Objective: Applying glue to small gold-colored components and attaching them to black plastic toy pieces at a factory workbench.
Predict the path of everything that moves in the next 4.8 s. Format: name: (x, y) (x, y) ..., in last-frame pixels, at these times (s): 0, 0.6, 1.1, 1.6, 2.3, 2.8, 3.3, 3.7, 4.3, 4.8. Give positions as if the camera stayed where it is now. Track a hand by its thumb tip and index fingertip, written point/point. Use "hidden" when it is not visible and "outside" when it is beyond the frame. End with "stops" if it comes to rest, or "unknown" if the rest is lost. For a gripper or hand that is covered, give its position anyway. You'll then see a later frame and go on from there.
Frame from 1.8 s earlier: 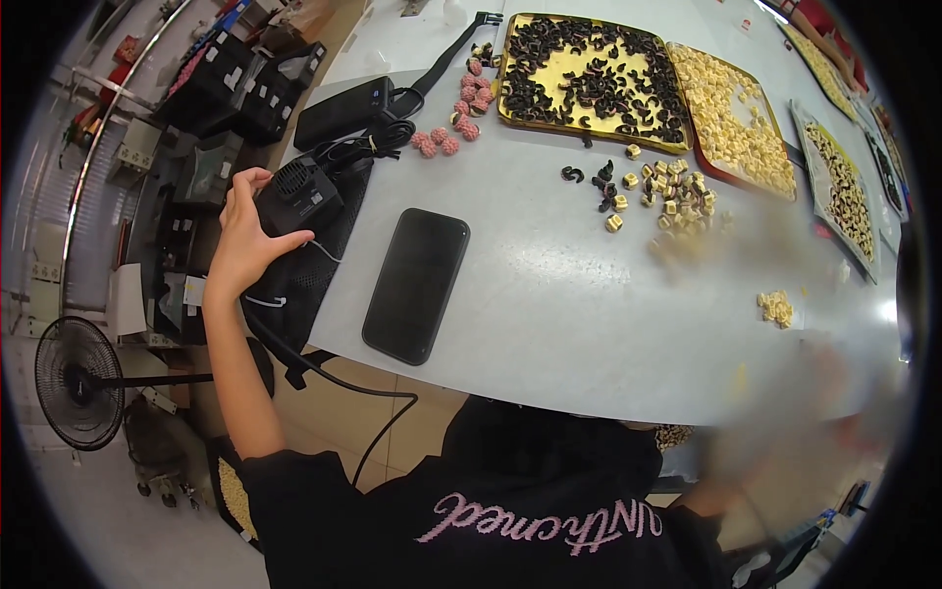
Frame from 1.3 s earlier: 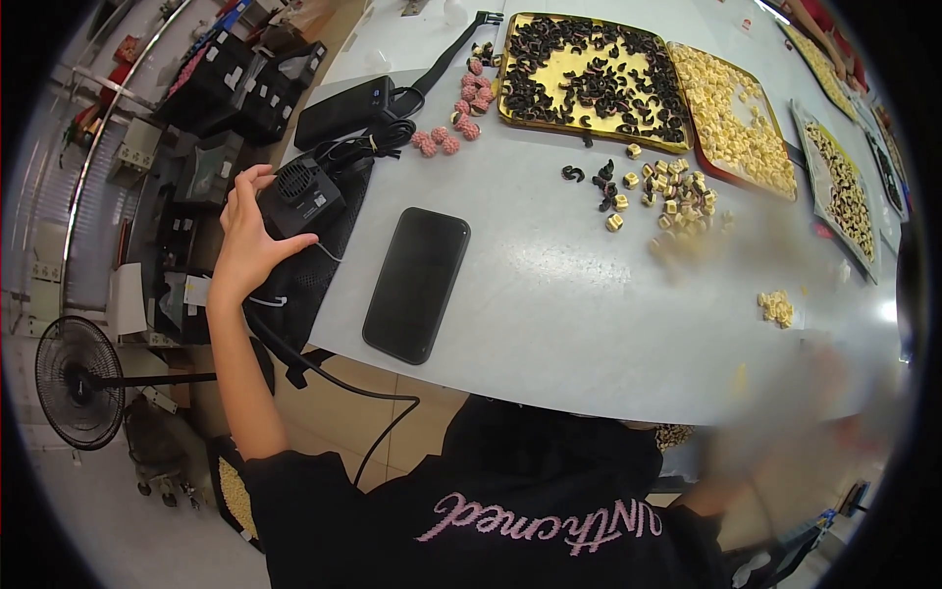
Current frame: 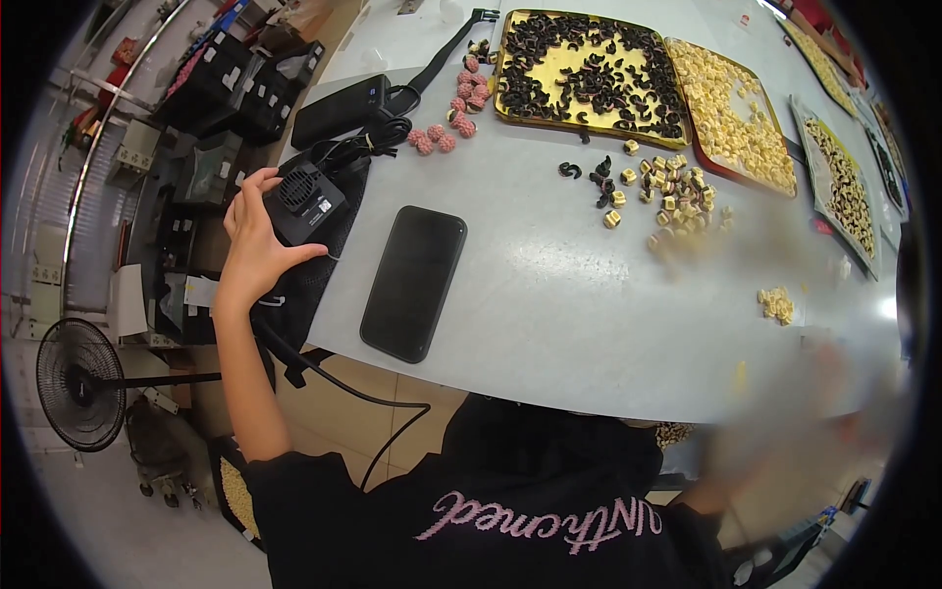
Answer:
glue bottle with blue nozzle: hidden hidden hidden hidden (822, 348) (809, 348) (825, 328) (813, 274) (777, 250) (786, 249)
black C-shaped plastic piece: (570, 169) (570, 169) (570, 169) (570, 169) (570, 169) (570, 169) (571, 184) (586, 167) (698, 270) (695, 290)
left hand: (317, 251)/(272, 170) (323, 258)/(274, 172) (314, 264)/(259, 172) (248, 202)/(180, 136) (850, 147)/(840, 121) (576, 164)/(586, 147) (568, 194)/(572, 173) (591, 177)/(589, 158) (690, 285)/(696, 253) (690, 303)/(700, 272)
right hand: (828, 350)/(839, 341) (825, 349)/(838, 342) (824, 350)/(837, 341) (825, 347)/(836, 338) (816, 351)/(833, 343) (801, 347)/(811, 338) (813, 327)/(822, 317) (815, 274)/(819, 259) (792, 249)/(768, 228) (808, 245)/(779, 238)

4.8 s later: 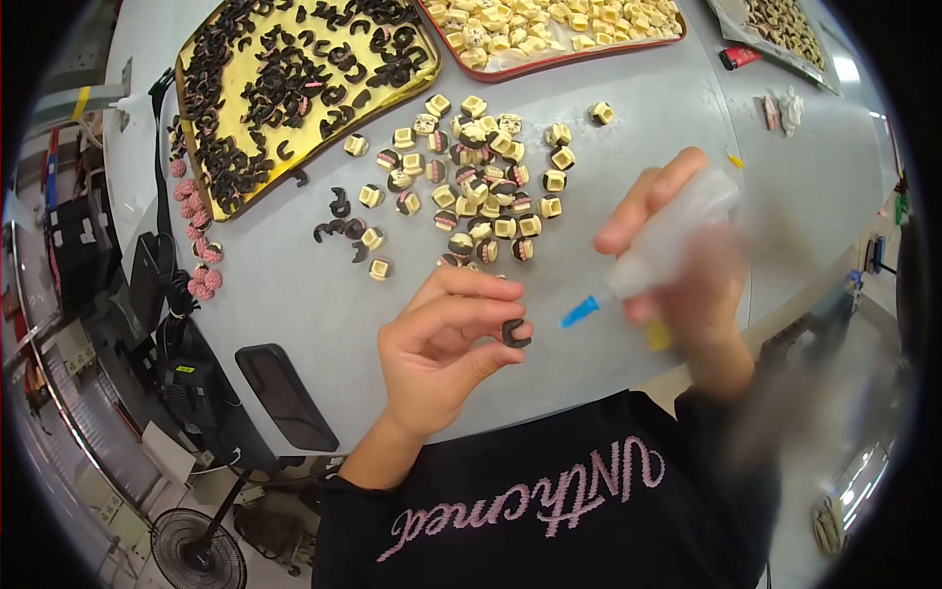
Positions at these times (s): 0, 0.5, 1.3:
glue bottle with blue nozzle: (670, 240) (656, 262) (533, 273)
black C-shaped plastic piece: (515, 333) (527, 345) (534, 372)
left hand: (517, 348)/(514, 307) (534, 364)/(525, 318) (538, 389)/(544, 349)
right hand: (721, 231)/(655, 202) (704, 258)/(637, 209) (552, 296)/(562, 240)

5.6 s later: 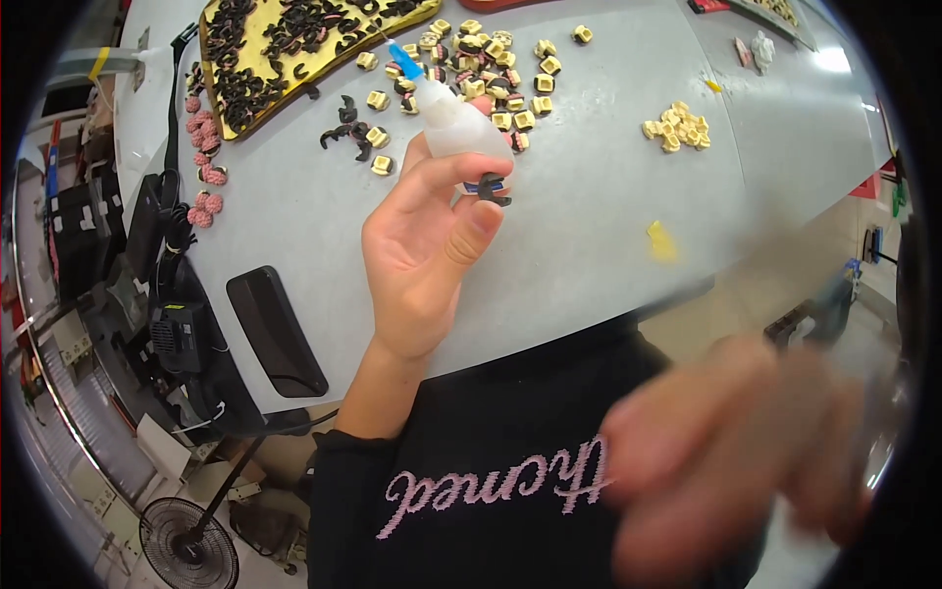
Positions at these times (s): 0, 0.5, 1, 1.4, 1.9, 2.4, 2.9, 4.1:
glue bottle with blue nozzle: (459, 130) (462, 134) (500, 120) (511, 139) (642, 34) (672, 42) (665, 60) (663, 59)
black C-shaped plastic piece: (492, 188) (514, 190) (552, 196) (552, 224) (481, 171) (509, 198) (533, 215) (524, 218)
left hand: (508, 210)/(515, 163) (525, 216)/(532, 163) (541, 229)/(548, 175) (554, 251)/(564, 206) (484, 201)/(480, 148) (504, 221)/(513, 168) (533, 237)/(528, 190) (542, 246)/(518, 193)

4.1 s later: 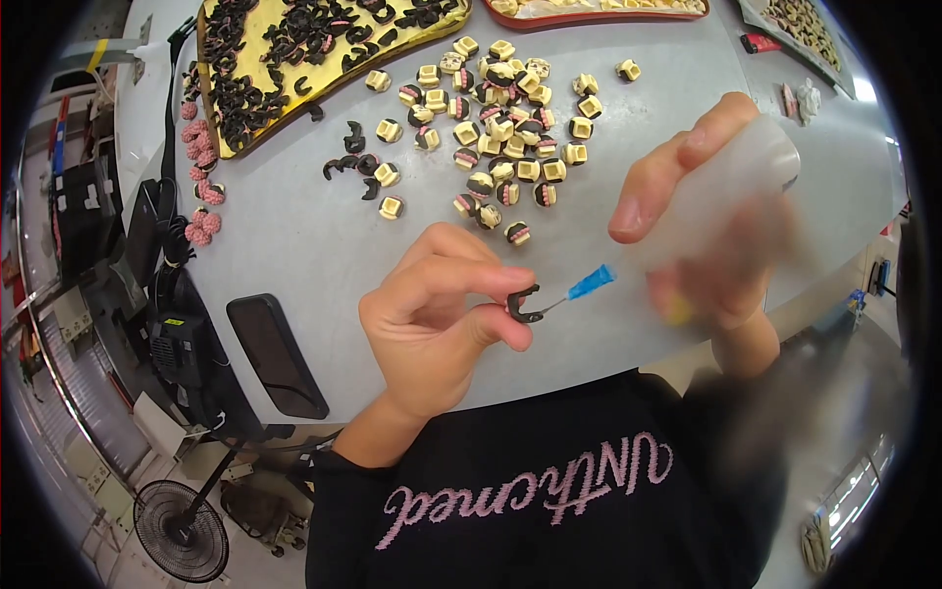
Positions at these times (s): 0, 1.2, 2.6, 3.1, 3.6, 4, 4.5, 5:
glue bottle with blue nozzle: (714, 199) (723, 134) (703, 131) stops
black C-shaped plastic piece: (523, 305) (484, 290) (554, 328) (564, 335) (594, 350) (601, 342) (585, 349) (583, 383)
small pale gold component: hidden hidden (587, 323) (579, 336) (599, 359) (604, 351) (593, 351) (588, 384)
left hand: (539, 332)/(517, 281) (485, 322)/(478, 262) (561, 349)/(560, 309) (564, 348)/(567, 313) (565, 389)/(553, 327) (578, 371)/(573, 334) (570, 345)/(586, 341) (553, 368)/(577, 377)
right hand: (762, 224)/(665, 121) (722, 155)/(749, 119) (595, 340)/(597, 272) (587, 361)/(572, 283) (599, 389)/(584, 337) (603, 393)/(585, 330) (587, 367)/(570, 321) (581, 416)/(568, 371)

